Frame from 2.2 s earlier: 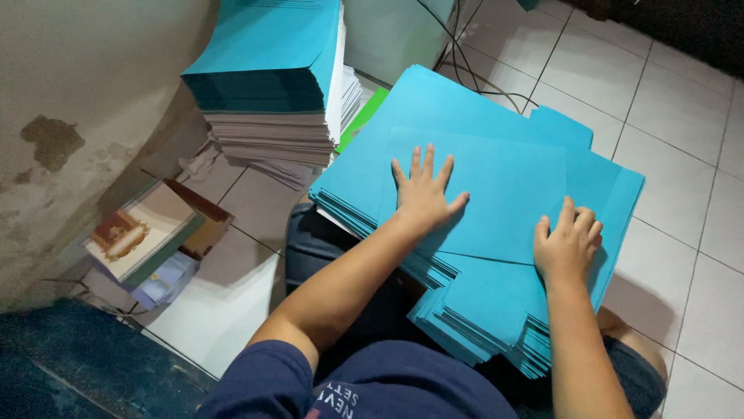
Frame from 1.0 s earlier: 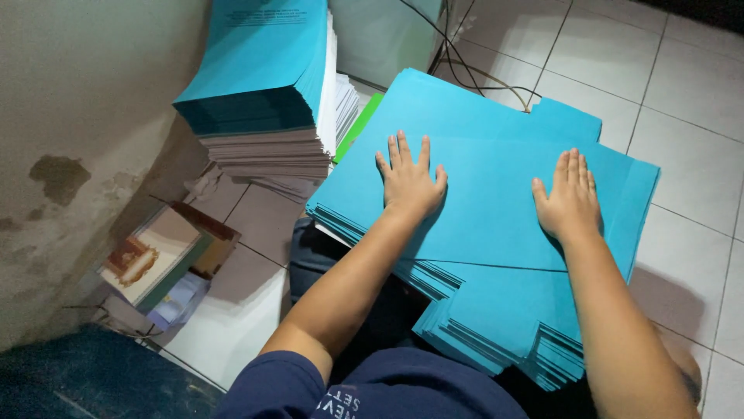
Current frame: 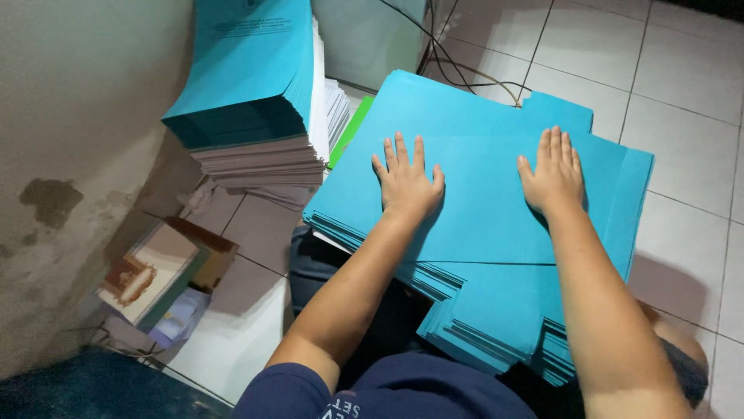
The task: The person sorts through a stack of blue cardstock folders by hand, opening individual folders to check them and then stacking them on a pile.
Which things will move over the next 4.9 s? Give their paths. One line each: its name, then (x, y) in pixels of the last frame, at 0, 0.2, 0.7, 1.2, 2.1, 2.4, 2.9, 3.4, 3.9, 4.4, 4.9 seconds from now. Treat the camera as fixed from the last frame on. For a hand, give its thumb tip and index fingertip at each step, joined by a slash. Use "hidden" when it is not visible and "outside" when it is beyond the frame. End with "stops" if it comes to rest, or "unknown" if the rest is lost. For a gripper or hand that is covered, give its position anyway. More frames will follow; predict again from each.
blue cardstock folder: (479, 198) (483, 199) (479, 201) (480, 199) (470, 210) (480, 208) (486, 200) (492, 185) (454, 125) (282, 86) (267, 84)
left hand: (436, 168)/(418, 141) (439, 169)/(420, 141) (442, 198)/(439, 168) (432, 203)/(402, 169) (413, 168)/(408, 142) (416, 204)/(405, 173) (423, 262)/(429, 221) (408, 230)/(422, 221) (311, 211)/(333, 213) (189, 106)/(189, 107) (237, 137)/(219, 115)
right hand: (519, 158)/(546, 135) (524, 187)/(558, 161) (482, 171)/(496, 143) (531, 212)/(566, 188) (512, 172)/(531, 146) (543, 212)/(571, 186) (552, 249)/(582, 231) (669, 254)/(672, 225) (494, 225)/(532, 167) (377, 114)/(354, 88) (339, 124)/(351, 91)

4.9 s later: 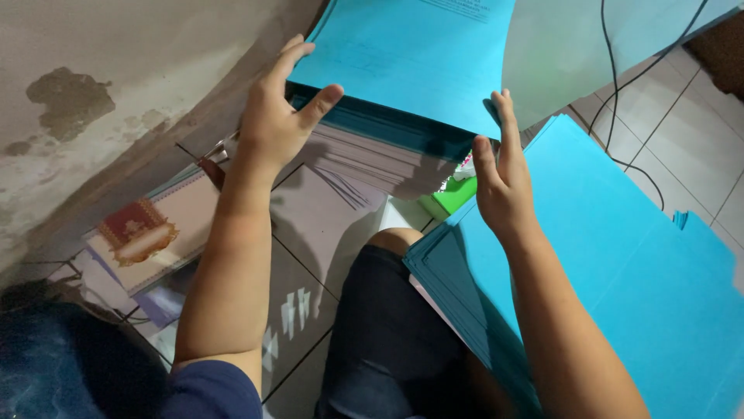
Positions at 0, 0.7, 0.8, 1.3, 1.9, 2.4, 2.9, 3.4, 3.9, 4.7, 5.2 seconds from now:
blue cardstock folder: (413, 41) (417, 33) (421, 32) (426, 27) outside stops
left hand: (337, 93)/(313, 45) (340, 77)/(309, 42) (342, 77)/(310, 41) (343, 74)/(313, 39) (327, 103)/(282, 66) (544, 412)/(553, 386) outside/(548, 384) (504, 409)/(546, 376) (508, 414)/(549, 378) (551, 408)/(543, 376) outside/(556, 379)
right hand: (479, 137)/(496, 95) (476, 120)/(493, 86) (476, 119)/(493, 87) (475, 118)/(492, 85) (498, 178)/(552, 118) (548, 395)/(558, 371) (509, 416)/(542, 363) (510, 406)/(547, 362) (520, 415)/(548, 364) outside/(570, 418) outside/(549, 403)

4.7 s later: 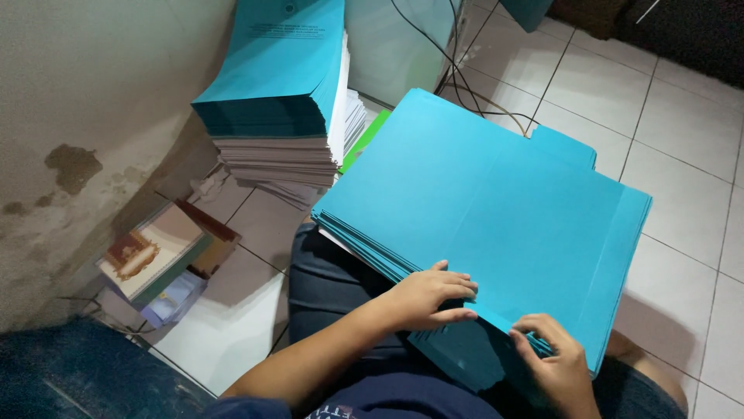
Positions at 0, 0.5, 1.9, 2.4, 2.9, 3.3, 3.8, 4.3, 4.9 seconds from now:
blue cardstock folder: (481, 223) (481, 223) (480, 222) (470, 196) (472, 202) (471, 200) (483, 206) (478, 203) (444, 166)
left hand: (472, 319)/(474, 301) (469, 325)/(478, 297) (472, 294)/(479, 254) (495, 274)/(507, 244) (490, 262)/(495, 228) (485, 260)/(492, 226) (502, 277)/(500, 229) (494, 285)/(513, 264) (468, 271)/(477, 239)
right hand: (511, 333)/(510, 334) (496, 336)/(492, 328) (533, 314)/(527, 316) (522, 274)/(548, 254) (512, 271)/(548, 249) (507, 262)/(541, 240) (511, 260)/(538, 233) (513, 282)/(521, 253) (489, 279)/(474, 241)

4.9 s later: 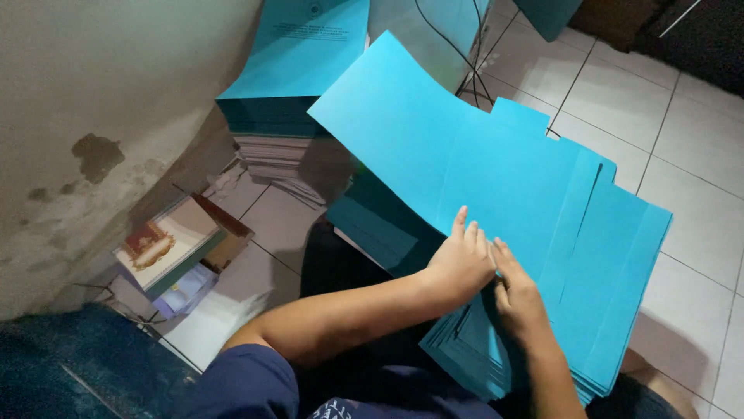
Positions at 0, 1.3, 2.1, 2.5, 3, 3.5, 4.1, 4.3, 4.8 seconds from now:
blue cardstock folder: (463, 169) (442, 183) stops
left hand: (481, 276)/(492, 244) (488, 299)/(516, 281) (486, 303)/(512, 293) (481, 305)/(511, 296) (480, 307)/(512, 296) (496, 299)/(528, 280) (495, 316)/(529, 277) stops
right hand: (502, 284)/(489, 245) (519, 295)/(523, 272) (526, 268)/(545, 241) (522, 265)/(541, 238) (546, 215)/(569, 196) (532, 237)/(555, 214) (553, 204)/(576, 184) (538, 228)/(560, 206) (558, 186)/(580, 169)

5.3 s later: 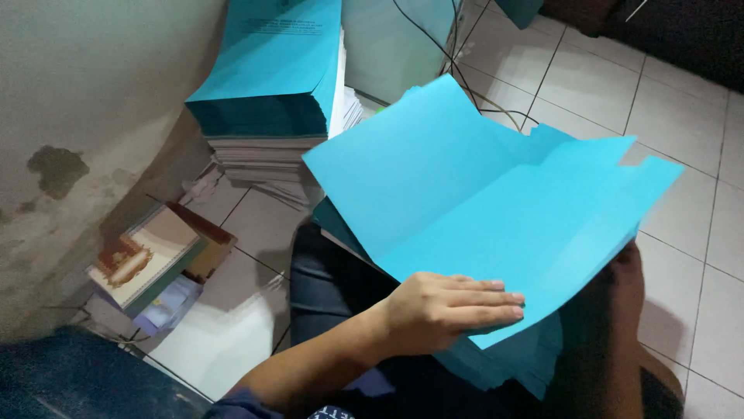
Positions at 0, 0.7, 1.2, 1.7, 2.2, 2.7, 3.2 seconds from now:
blue cardstock folder: (471, 215) (489, 209) (480, 210) (484, 215) stops
left hand: (490, 317)/(518, 314) (407, 151)/(407, 156) (482, 259)/(475, 215) (457, 187)/(439, 156) (446, 180)/(422, 149) (452, 186)/(433, 156) (443, 183)/(421, 155)
right hand: (614, 255)/(617, 237) (559, 224)/(599, 198) (505, 226)/(522, 198) (492, 189)/(511, 164) (538, 206)/(567, 181) (468, 188)/(482, 158) (543, 226)/(573, 202)

